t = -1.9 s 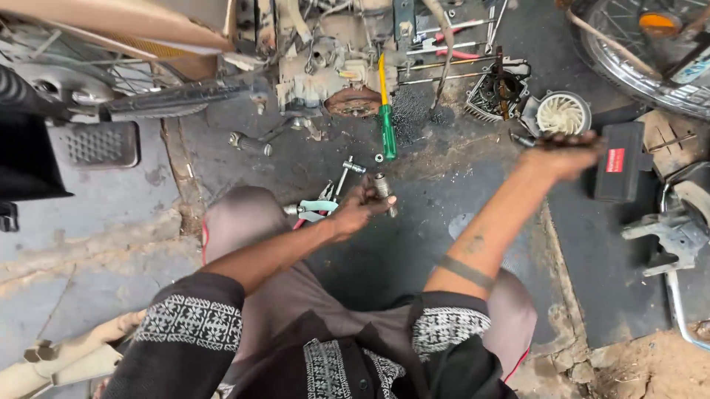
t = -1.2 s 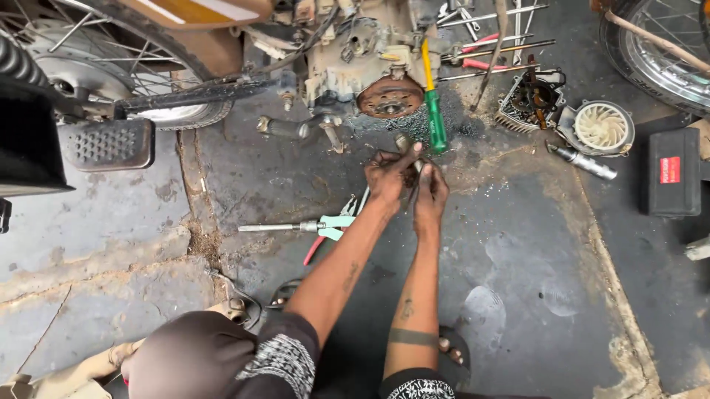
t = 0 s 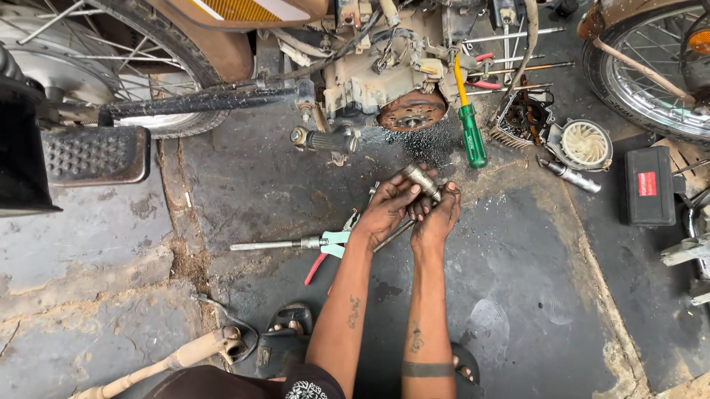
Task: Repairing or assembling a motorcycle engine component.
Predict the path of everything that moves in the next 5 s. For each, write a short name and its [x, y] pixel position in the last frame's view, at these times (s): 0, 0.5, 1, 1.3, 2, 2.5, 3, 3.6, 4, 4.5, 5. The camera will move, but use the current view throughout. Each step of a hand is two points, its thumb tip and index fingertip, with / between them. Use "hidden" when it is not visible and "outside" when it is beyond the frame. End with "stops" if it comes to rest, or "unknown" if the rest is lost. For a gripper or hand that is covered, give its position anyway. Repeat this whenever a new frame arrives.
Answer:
cylindrical steel flywheel puller body: [418, 177] [425, 207] [425, 203] [416, 197] stops
steel puller bolt with sliding bar handle: [408, 223] [401, 211] [394, 201] [388, 205] [384, 207] [382, 215] stops
left hand: [418, 188]/[424, 166] [420, 187]/[424, 198] [403, 188]/[404, 201] [384, 183]/[397, 191] [385, 182]/[395, 194] [380, 183]/[392, 196] [380, 183]/[393, 194] [377, 184]/[392, 195] stops
right hand: [452, 182]/[440, 189] [425, 172]/[428, 189] [434, 195]/[427, 202] [427, 186]/[416, 191] [427, 203]/[418, 194] [424, 201]/[413, 187] [425, 202]/[419, 190] [421, 205]/[413, 179] [427, 199]/[422, 188] [423, 207]/[415, 186] [429, 186]/[419, 188]

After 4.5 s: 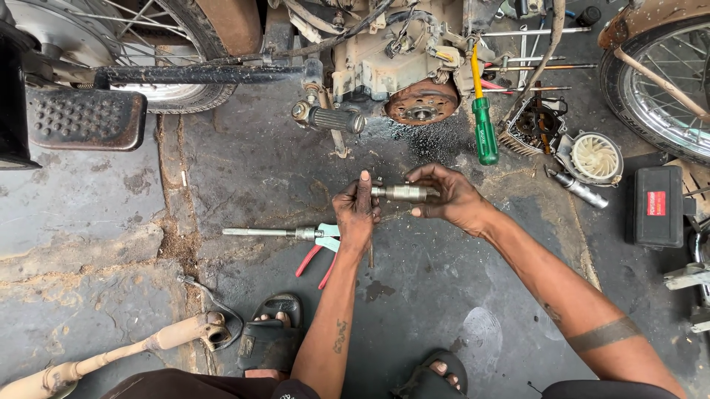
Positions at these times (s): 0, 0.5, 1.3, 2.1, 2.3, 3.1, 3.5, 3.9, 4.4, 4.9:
cylindrical steel flywheel puller body: [410, 193] [408, 192] [410, 192] [408, 192] [409, 192] [415, 193] [413, 198] [416, 198] [426, 206] [420, 202]
steel puller bolt with sliding bar handle: [371, 213] [371, 212] [371, 214] [372, 215] [373, 215] [376, 214] [376, 218] [376, 218] [391, 236] [378, 226]
left hand: [365, 176]/[380, 190] [364, 177]/[378, 192] [361, 179]/[379, 192] [361, 180]/[378, 193] [363, 179]/[380, 194] [365, 179]/[383, 194] [367, 181]/[384, 196] [366, 182]/[380, 200] [380, 189]/[388, 213] [372, 183]/[382, 206]
right hand: [413, 204]/[407, 183] [421, 183]/[412, 186] [412, 203]/[408, 176] [419, 195]/[414, 187] [418, 194]/[413, 185] [418, 195]/[414, 187] [421, 195]/[414, 191] [427, 192]/[419, 192] [426, 217]/[423, 197] [424, 194]/[417, 200]

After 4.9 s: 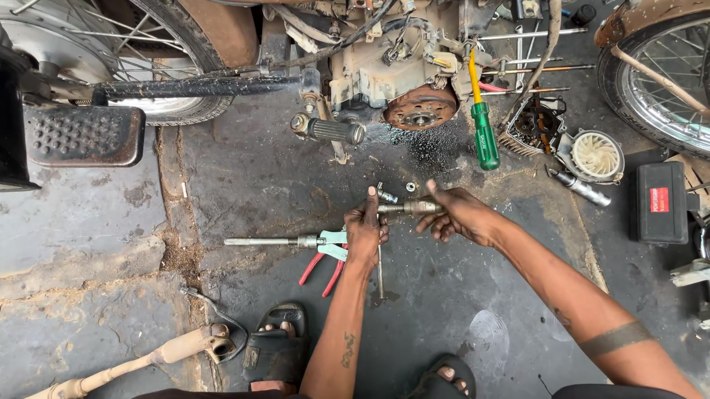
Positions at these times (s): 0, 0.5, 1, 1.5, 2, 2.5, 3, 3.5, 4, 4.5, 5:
cylindrical steel flywheel puller body: [420, 207] [431, 210] [456, 224] [458, 218] [456, 153] [431, 132] [430, 128] [428, 119] stops
steel puller bolt with sliding bar handle: [379, 233] [389, 237] [408, 238] [402, 236] [396, 248] [394, 260] stops
left hand: [372, 190]/[383, 212] [383, 193]/[392, 216] [411, 196]/[416, 219] [406, 190]/[410, 216] [418, 200]/[405, 201] [410, 141]/[417, 151] [412, 120]/[423, 127] [409, 96]/[416, 112] [414, 89]/[417, 115] [425, 85]/[439, 108] [428, 83]/[429, 122]
right hand: [424, 199]/[418, 204] [426, 224]/[419, 208] [458, 215]/[450, 217] [449, 230]/[441, 211] [442, 164]/[447, 149] [420, 135]/[442, 138] [421, 124]/[438, 129] [430, 117]/[427, 127] [434, 116]/[414, 124] [417, 122]/[426, 128] [438, 112]/[417, 123]

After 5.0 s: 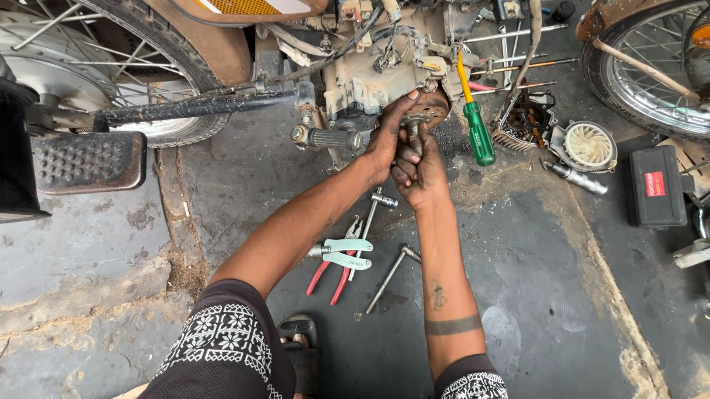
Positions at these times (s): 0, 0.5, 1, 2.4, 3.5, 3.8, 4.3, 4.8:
cylindrical steel flywheel puller body: [414, 134] [417, 132] [415, 133] [416, 131] [420, 148] [431, 150] [418, 141] [417, 135]
left hand: [410, 98]/[416, 134] [411, 101]/[409, 110] [411, 100]/[409, 105] [412, 102]/[408, 114] [414, 98]/[415, 102] [414, 97]/[417, 101] [415, 100]/[417, 103] [416, 100]/[419, 120]
right hand: [423, 124]/[404, 137] [408, 128]/[419, 136] [403, 132]/[413, 142] [403, 140]/[417, 144] [403, 152]/[409, 141] [410, 144]/[432, 136] [408, 140]/[429, 140] [429, 127]/[418, 141]

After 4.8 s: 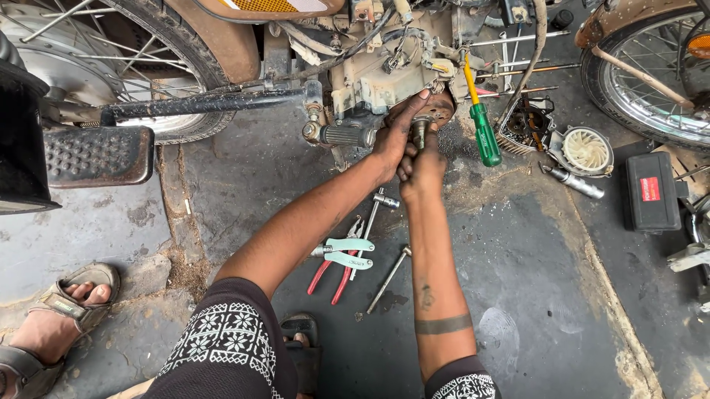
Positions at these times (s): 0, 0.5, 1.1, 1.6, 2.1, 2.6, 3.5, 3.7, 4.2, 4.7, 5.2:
left hand: [421, 98]/[423, 118] [420, 98]/[424, 110] [421, 92]/[424, 115] [416, 98]/[423, 115] [417, 99]/[419, 118] [419, 93]/[423, 121] [416, 97]/[419, 103] [415, 96]/[421, 120] [416, 95]/[412, 117] [419, 92]/[422, 115] [421, 97]/[416, 106]
right hand: [433, 126]/[421, 139] [415, 129]/[418, 141] [418, 126]/[422, 132] [415, 132]/[424, 142] [415, 132]/[422, 149] [414, 130]/[422, 144] [406, 136]/[421, 145] [411, 133]/[415, 147] [411, 132]/[422, 139] [409, 129]/[429, 129] [419, 130]/[426, 133]

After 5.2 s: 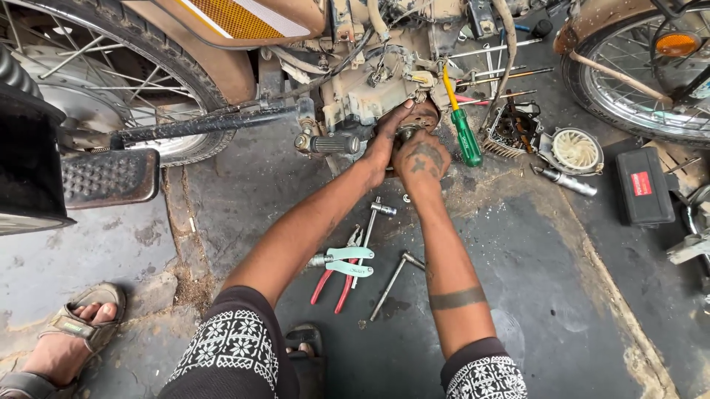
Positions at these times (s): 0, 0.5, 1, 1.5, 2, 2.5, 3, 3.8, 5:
cylindrical steel flywheel puller body: [408, 133] [407, 137] [403, 142] stops
steel puller bolt with sliding bar handle: [394, 277] [394, 277] [394, 277] [390, 287] [401, 252] [411, 207] [408, 196] [409, 224] [406, 181]
left hand: [407, 109]/[405, 119] [404, 113]/[404, 120] [400, 117]/[415, 134] [398, 124]/[406, 159] [397, 136]/[403, 156] [402, 153]/[409, 165] [411, 161]/[412, 179] [411, 203]/[401, 203] [403, 172]/[402, 157]
right hand: [410, 142]/[417, 144] [398, 146]/[416, 148] [391, 153]/[400, 153] [388, 249]/[417, 242] [415, 227]/[424, 220] [406, 207]/[420, 204] [403, 189]/[416, 187] [404, 202]/[416, 198] [404, 192]/[423, 171]

